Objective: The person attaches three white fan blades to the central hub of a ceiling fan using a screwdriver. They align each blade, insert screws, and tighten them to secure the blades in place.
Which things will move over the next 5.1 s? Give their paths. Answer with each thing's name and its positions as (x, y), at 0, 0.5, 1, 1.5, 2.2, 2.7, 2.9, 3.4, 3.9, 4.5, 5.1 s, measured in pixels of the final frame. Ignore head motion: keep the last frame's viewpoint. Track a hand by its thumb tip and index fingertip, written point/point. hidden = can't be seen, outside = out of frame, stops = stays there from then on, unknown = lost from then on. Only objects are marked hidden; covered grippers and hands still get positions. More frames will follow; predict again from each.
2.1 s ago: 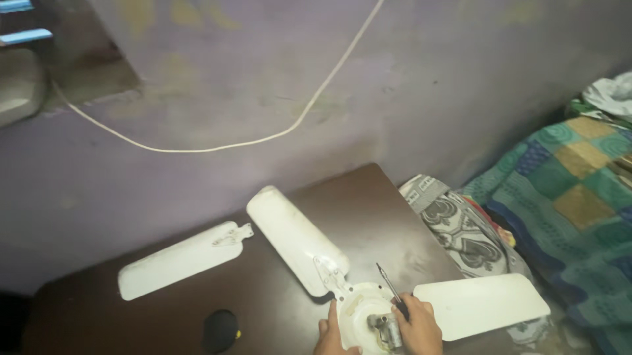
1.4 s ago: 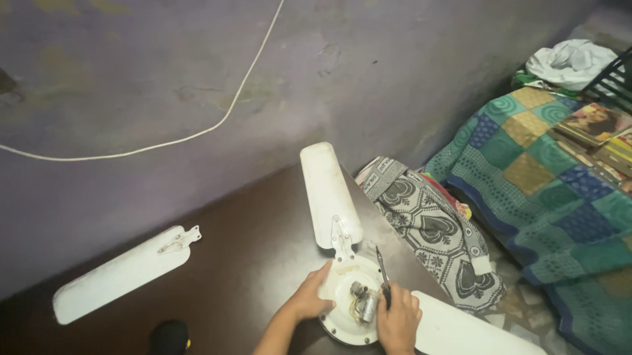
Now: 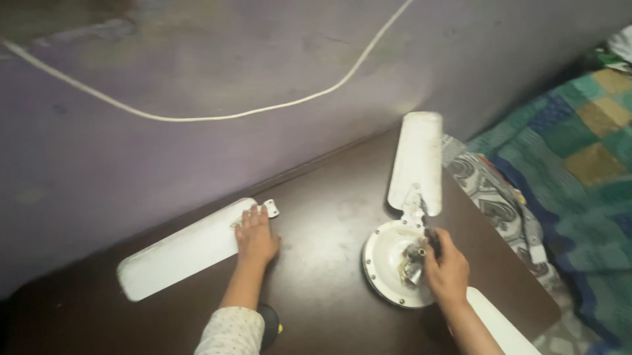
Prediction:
white ceiling fan hub with two blades: (401, 263) (414, 269) (402, 268) (398, 269) (406, 274) (406, 272) (410, 273) (411, 270) (411, 269) (410, 272) (407, 276)
single white fan blade: (193, 248) (240, 245) (283, 258) stops
black-handled screwdriver: (433, 240) (443, 239) (422, 235) (417, 233) (399, 264) (392, 267) (392, 261) (384, 265) (389, 258) (387, 268) (381, 259)
left hand: (277, 238)/(261, 207) (313, 250)/(317, 231) (349, 276)/(356, 253) (378, 285)/(353, 254) (382, 283)/(362, 256) (383, 284)/(363, 257) (386, 284)/(365, 258) (386, 283)/(366, 256) (384, 282)/(365, 255) (387, 284)/(366, 257) (377, 263)/(377, 252)
right hand: (428, 248)/(436, 234) (438, 256)/(439, 243) (422, 250)/(421, 240) (417, 249)/(416, 237) (411, 267)/(404, 259) (400, 270)/(409, 265) (399, 269)/(410, 259) (403, 264)/(405, 261) (400, 265)/(400, 257) (396, 263)/(372, 243) (368, 254)/(387, 247)

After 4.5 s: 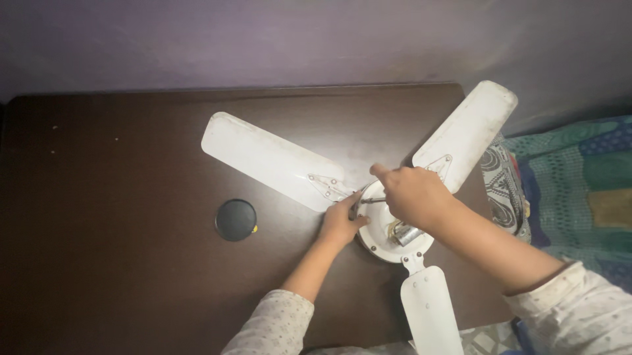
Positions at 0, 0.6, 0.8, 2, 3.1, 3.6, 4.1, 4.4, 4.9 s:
black-handled screwdriver: (382, 199) (382, 186) (384, 183) (391, 193) (387, 194) (379, 193) (384, 191) stops
left hand: (368, 222)/(358, 191) (371, 195)/(376, 186) (372, 195)/(375, 181) (369, 228)/(351, 199) (372, 228)/(358, 197) stops
right hand: (393, 198)/(378, 172) (373, 177)/(392, 179) (380, 187)/(383, 178) (397, 196)/(394, 189) (387, 196)/(394, 194) (382, 202)/(388, 190) (386, 179)/(401, 176) (382, 186)/(396, 180) (386, 187)/(406, 186)

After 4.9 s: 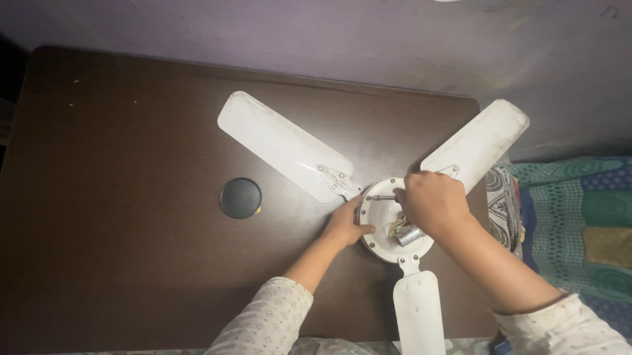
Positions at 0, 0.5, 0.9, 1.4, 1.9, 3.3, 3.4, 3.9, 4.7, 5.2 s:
white ceiling fan hub with two blades: (397, 220) (397, 221) (398, 220) (397, 221) (398, 221) (396, 220) (395, 221) (393, 223) (386, 227) (385, 226)
black-handled screwdriver: (394, 197) (395, 199) (395, 199) (392, 199) (395, 198) (395, 196) (389, 200) (395, 203) (405, 191) (423, 188)
left hand: (373, 231)/(362, 196) (373, 232)/(365, 196) (373, 232)/(364, 196) (373, 232)/(365, 197) (373, 232)/(365, 197) (367, 215)/(365, 188) (366, 211)/(368, 192) (357, 203)/(367, 200) (353, 205)/(358, 201) (364, 200)/(353, 199)
right hand: (396, 194)/(415, 196) (392, 203)/(406, 190) (393, 201)/(403, 189) (393, 200)/(414, 203) (392, 204)/(408, 193) (394, 202)/(410, 195) (393, 201)/(409, 202) (399, 211)/(410, 201) (412, 200)/(408, 191) (427, 202)/(424, 193)

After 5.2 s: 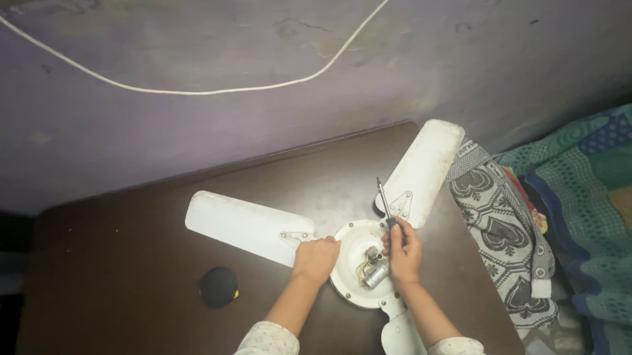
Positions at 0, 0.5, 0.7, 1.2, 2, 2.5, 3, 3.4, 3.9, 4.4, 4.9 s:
black-handled screwdriver: (388, 214) (386, 212) (383, 212) (354, 211) (348, 218) (347, 219) (344, 220) (347, 221) (346, 222) (354, 253) (350, 275)
left hand: (338, 245)/(329, 248) (332, 254)/(330, 250) (330, 255)/(331, 244) (328, 254)/(330, 249) (273, 263)/(277, 261) (236, 275)/(237, 266) (269, 268)/(262, 252) (349, 290)/(324, 257) (348, 289)/(325, 254) (354, 286)/(333, 252) (357, 284)/(335, 249)
right hand: (395, 228)/(392, 218) (392, 229)/(389, 219) (389, 228)/(389, 218) (360, 226)/(364, 212) (354, 233)/(359, 219) (354, 233)/(358, 220) (351, 234)/(355, 221) (353, 234)/(356, 220) (353, 234)/(356, 221) (363, 266)/(364, 250) (357, 284)/(360, 272)

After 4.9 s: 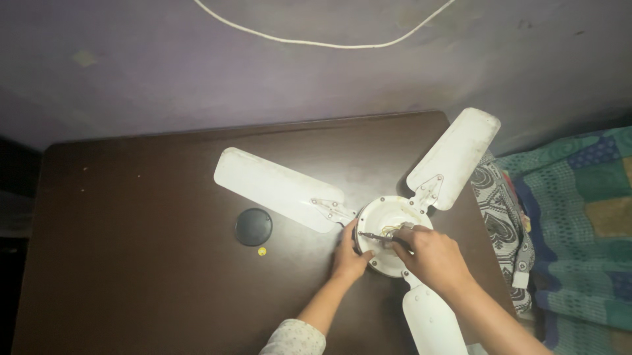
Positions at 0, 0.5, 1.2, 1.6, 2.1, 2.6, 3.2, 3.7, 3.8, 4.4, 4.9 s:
black-handled screwdriver: (387, 240) (384, 236) (381, 231) (383, 232) (383, 231) (388, 232) (385, 231) (383, 231) (382, 230) (382, 223) (384, 216)
left hand: (373, 255)/(354, 221) (375, 255)/(356, 221) (376, 255)/(358, 221) (378, 254)/(360, 220) (380, 254)/(362, 219) (381, 255)/(363, 220) (380, 255)/(362, 219) (380, 255)/(362, 219) (380, 254)/(362, 219) (384, 230)/(385, 224) (379, 230)/(380, 217)
right hand: (395, 248)/(396, 238) (387, 238)/(395, 238) (388, 238)/(397, 234) (391, 239)/(401, 235) (394, 239)/(396, 236) (391, 236)/(382, 212) (388, 233)/(396, 228) (384, 227)/(395, 221) (384, 232)/(387, 215) (375, 215)/(382, 199) (391, 222)/(389, 213)

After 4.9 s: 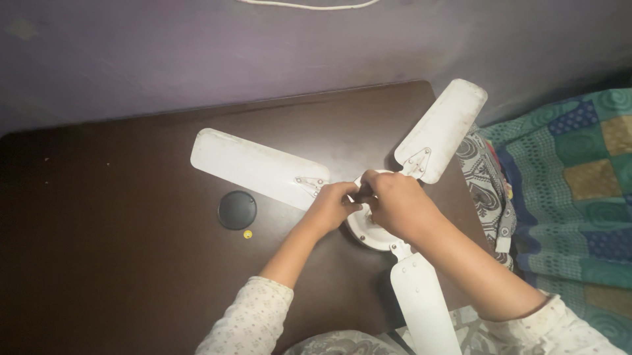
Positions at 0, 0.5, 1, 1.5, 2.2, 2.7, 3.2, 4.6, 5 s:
black-handled screwdriver: (363, 194) (363, 204) (361, 205) (362, 205) (363, 208) (361, 207) (361, 204) (363, 210) (366, 214)
left hand: (360, 208)/(360, 195) (351, 220)/(345, 199) (347, 219)/(344, 203) (349, 219)/(345, 209) (350, 219)/(349, 208) (349, 218)/(347, 208) stops
right hand: (371, 200)/(369, 191) (363, 194)/(374, 192) (362, 203)/(376, 202) (365, 198)/(374, 190) (368, 200)/(377, 199) (362, 203)/(373, 195) (367, 204)/(367, 194) (365, 212)/(384, 210) (367, 217)/(378, 211)

